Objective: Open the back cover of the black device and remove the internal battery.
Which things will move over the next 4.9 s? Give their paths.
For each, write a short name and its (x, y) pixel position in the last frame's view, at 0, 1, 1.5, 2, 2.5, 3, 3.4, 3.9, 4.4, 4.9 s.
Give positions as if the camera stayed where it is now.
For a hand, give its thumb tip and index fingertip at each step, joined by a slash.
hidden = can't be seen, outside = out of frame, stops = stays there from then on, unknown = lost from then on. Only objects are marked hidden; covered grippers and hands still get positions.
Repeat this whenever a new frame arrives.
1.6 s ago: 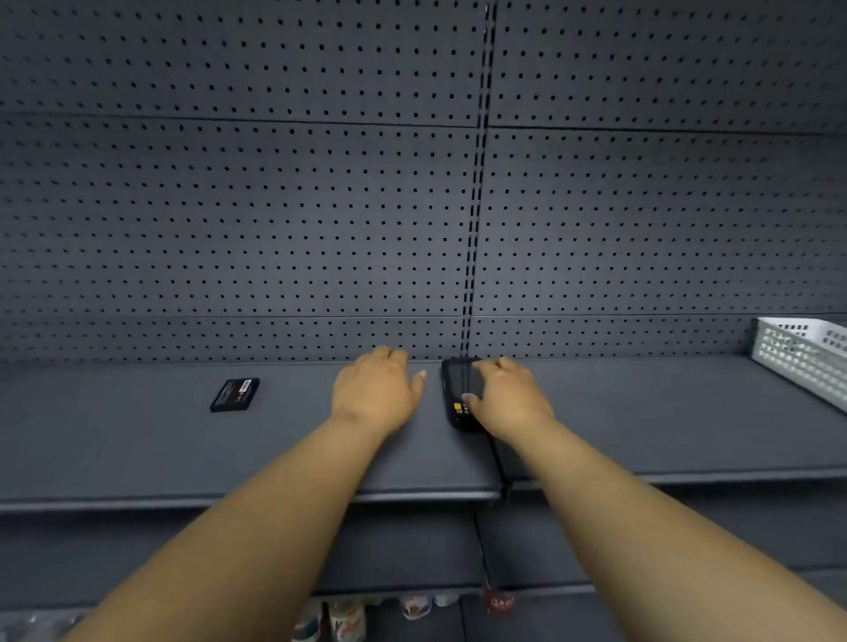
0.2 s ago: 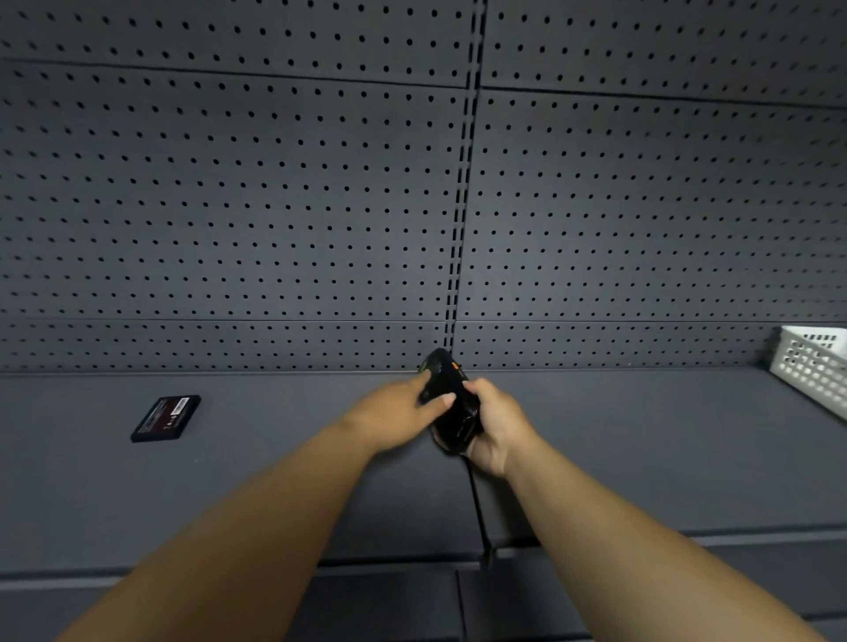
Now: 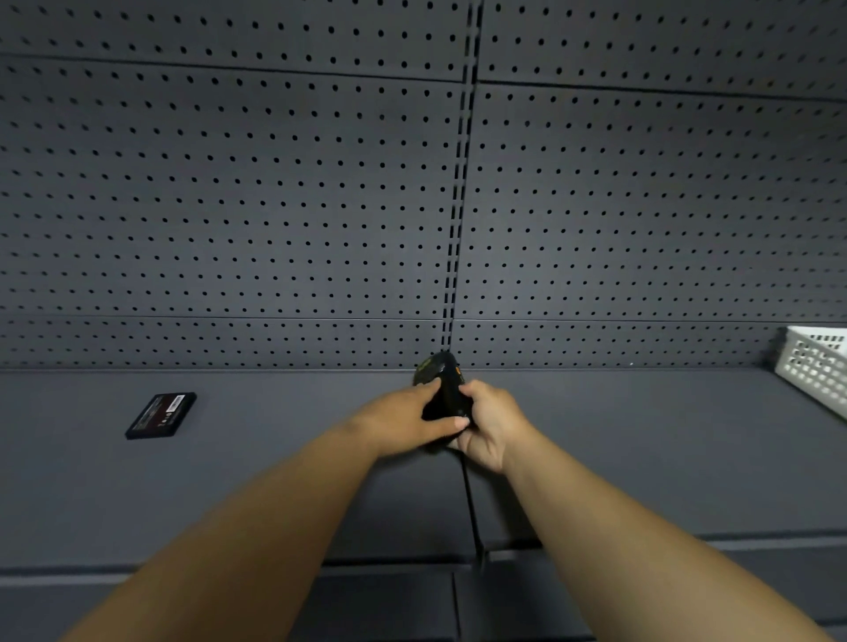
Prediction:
black handheld device: (443, 397) (442, 413) stops
left hand: (464, 422)/(441, 373) (446, 449)/(436, 404) (451, 446)/(430, 413) (460, 444)/(436, 413) (457, 445)/(432, 414) (457, 446)/(431, 416) (419, 390)/(419, 382) (419, 379)/(416, 386) (416, 376)/(416, 380) (426, 378)/(414, 381)
right hand: (461, 393)/(438, 393) (465, 391)/(460, 387) (467, 381)/(466, 385) (474, 378)/(471, 382) (473, 375)/(467, 378) (470, 376)/(469, 386) (442, 426)/(451, 389) (446, 456)/(452, 392) (446, 455)/(451, 396) (446, 453)/(451, 388)

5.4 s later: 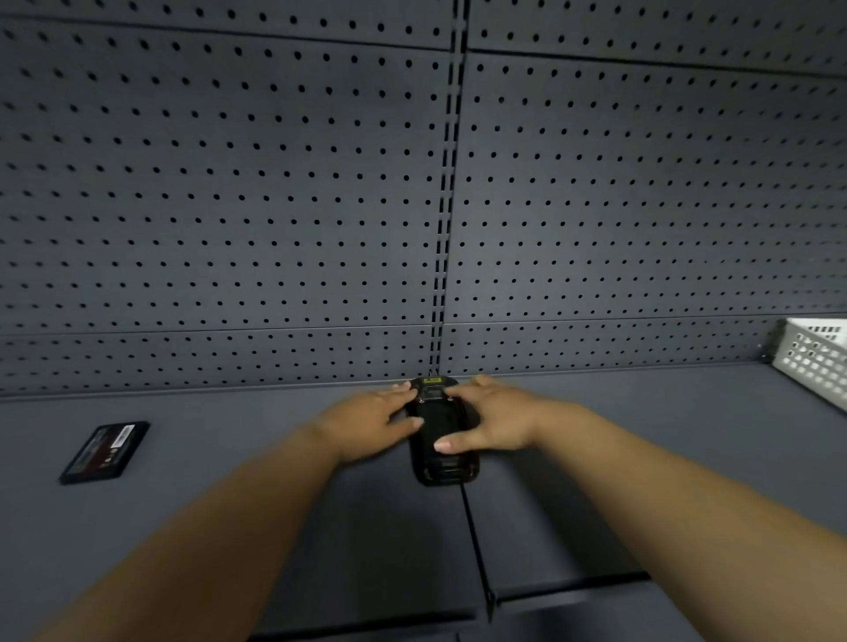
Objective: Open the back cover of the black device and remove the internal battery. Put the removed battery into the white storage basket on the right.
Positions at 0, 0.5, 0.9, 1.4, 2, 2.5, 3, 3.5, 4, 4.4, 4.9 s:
black back cover: (442, 432) (445, 434) (445, 422) (533, 437) (543, 448) stops
black battery with label: hidden hidden hidden (444, 428) (444, 428) (443, 429) (444, 422) (441, 418) (457, 387) (528, 374) (689, 384)
left hand: (423, 417)/(421, 379) (431, 485)/(419, 384) (432, 488)/(424, 382) (435, 480)/(421, 388) (435, 480)/(419, 390) (434, 479)/(418, 391) (436, 478)/(417, 391) (435, 479)/(420, 395) (433, 459)/(424, 401) (460, 383)/(436, 360) (606, 384)/(564, 368)
right hand: (434, 448)/(441, 388) (426, 408)/(436, 389) (431, 387)/(437, 382) (515, 404)/(517, 408) (450, 436)/(449, 399) (447, 451)/(455, 422) (450, 423)/(439, 411) (415, 413)/(450, 401) (449, 385)/(480, 403) (519, 371)/(541, 379) (673, 382)/(727, 402)

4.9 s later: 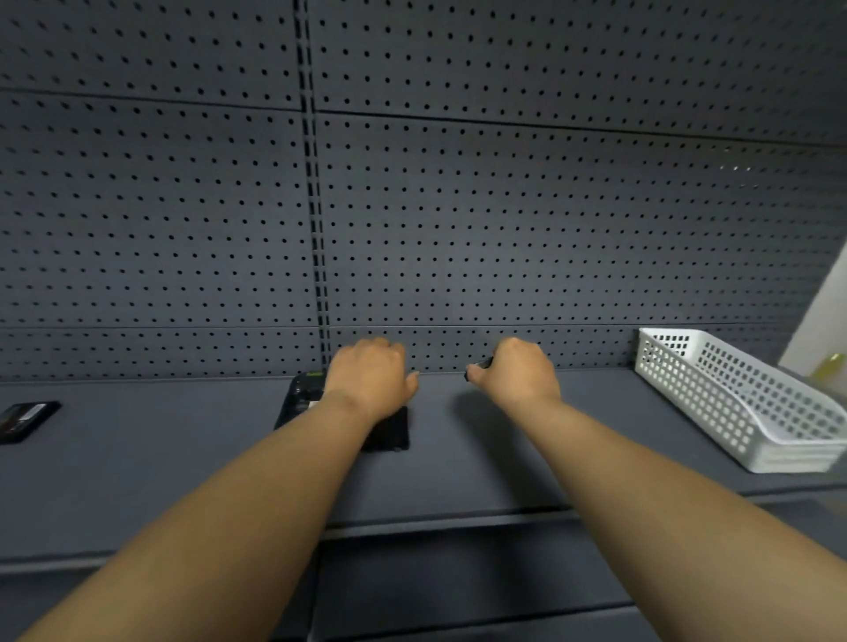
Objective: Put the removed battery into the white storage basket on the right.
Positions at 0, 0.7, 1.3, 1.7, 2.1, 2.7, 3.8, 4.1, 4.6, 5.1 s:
black battery with label: (480, 367) (528, 380) (560, 375) (628, 367) (690, 364) (792, 362) (765, 416) (763, 431) stops
left hand: (414, 366)/(392, 355) (467, 387)/(439, 373) (482, 385)/(453, 371) (566, 382)/(531, 368) (629, 390)/(589, 376) (663, 392)/(623, 377) (681, 397)/(642, 384) (686, 392)/(645, 378) (677, 387)/(636, 371) (591, 383)/(556, 363)
right hand: (476, 368)/(501, 379) (519, 379)/(538, 385) (550, 373)/(568, 372) (616, 365)/(631, 365) (680, 364)/(684, 351) (781, 363)/(780, 353) (760, 422)/(762, 407) (766, 394)/(755, 362) (726, 374)/(717, 345) (637, 377)/(636, 352)

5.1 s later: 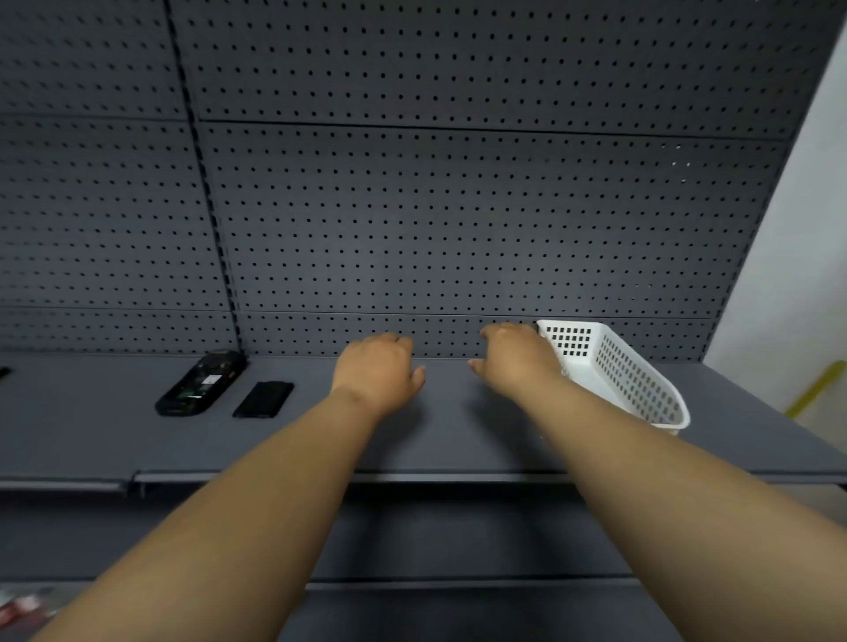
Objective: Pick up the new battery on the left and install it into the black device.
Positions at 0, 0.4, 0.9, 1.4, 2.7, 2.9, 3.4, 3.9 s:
left hand: (421, 359)/(403, 342) (335, 363)/(327, 345) (289, 377)/(284, 357) (241, 382)/(236, 364) (33, 367)/(43, 348) (23, 371)/(33, 355) outside outside
right hand: (470, 357)/(486, 335) (394, 359)/(417, 340) (342, 369)/(369, 345) (314, 373)/(340, 346) (98, 366)/(140, 345) (94, 371)/(134, 348) (51, 373)/(98, 345) outside/(27, 350)

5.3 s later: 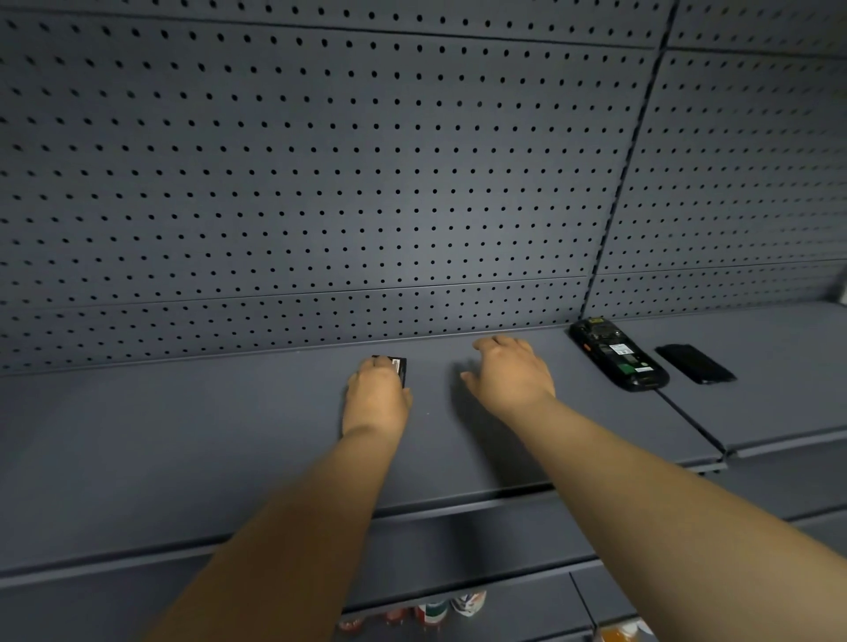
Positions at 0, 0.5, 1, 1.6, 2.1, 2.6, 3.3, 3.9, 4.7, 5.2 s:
black battery with label: (396, 369) (462, 345) (592, 335) (688, 329) (663, 334) (645, 350) (631, 350) (623, 349) stops
left hand: (402, 386)/(381, 371) (470, 363)/(447, 339) (608, 352)/(577, 324) (713, 345)/(660, 307) (656, 331)/(647, 328) (631, 342)/(646, 348) (632, 344)/(624, 354) (622, 359)/(606, 351) (621, 359)/(611, 362) (618, 361)/(608, 356)
right hand: (466, 367)/(478, 342) (506, 345)/(517, 329) (616, 325)/(625, 354) (690, 332)/(708, 324) (673, 335)/(678, 322) (653, 343)/(647, 343) (641, 359)/(625, 348) (642, 360)/(629, 341) (640, 359)/(627, 351) (642, 360)/(632, 357)

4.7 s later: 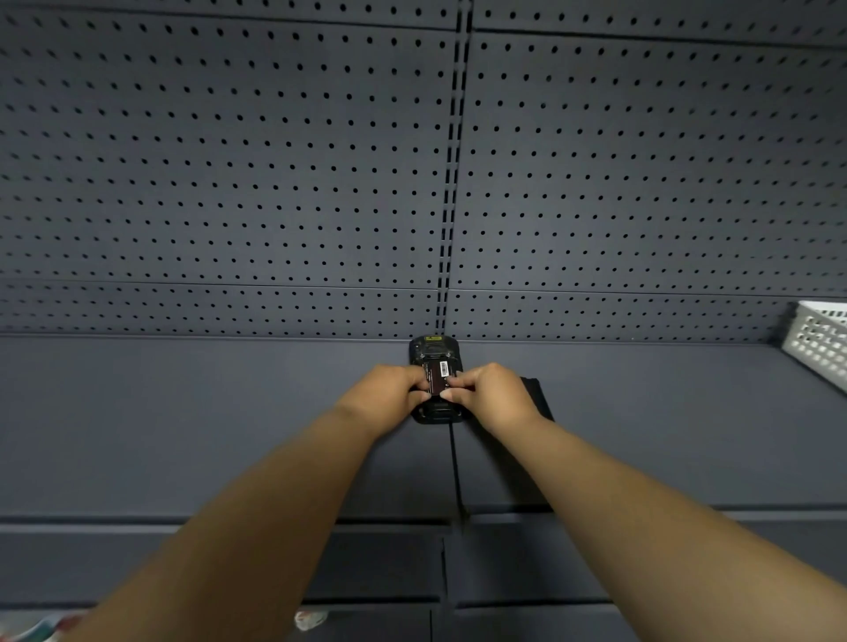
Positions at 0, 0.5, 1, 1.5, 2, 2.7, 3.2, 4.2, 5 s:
left hand: (423, 388)/(421, 390) (422, 390)/(422, 382) (424, 389)/(425, 370) (422, 385)/(415, 372) (420, 391)/(414, 390) (427, 388)/(413, 394) (424, 404)/(419, 393) (425, 395)/(424, 380) (422, 397)/(425, 378)

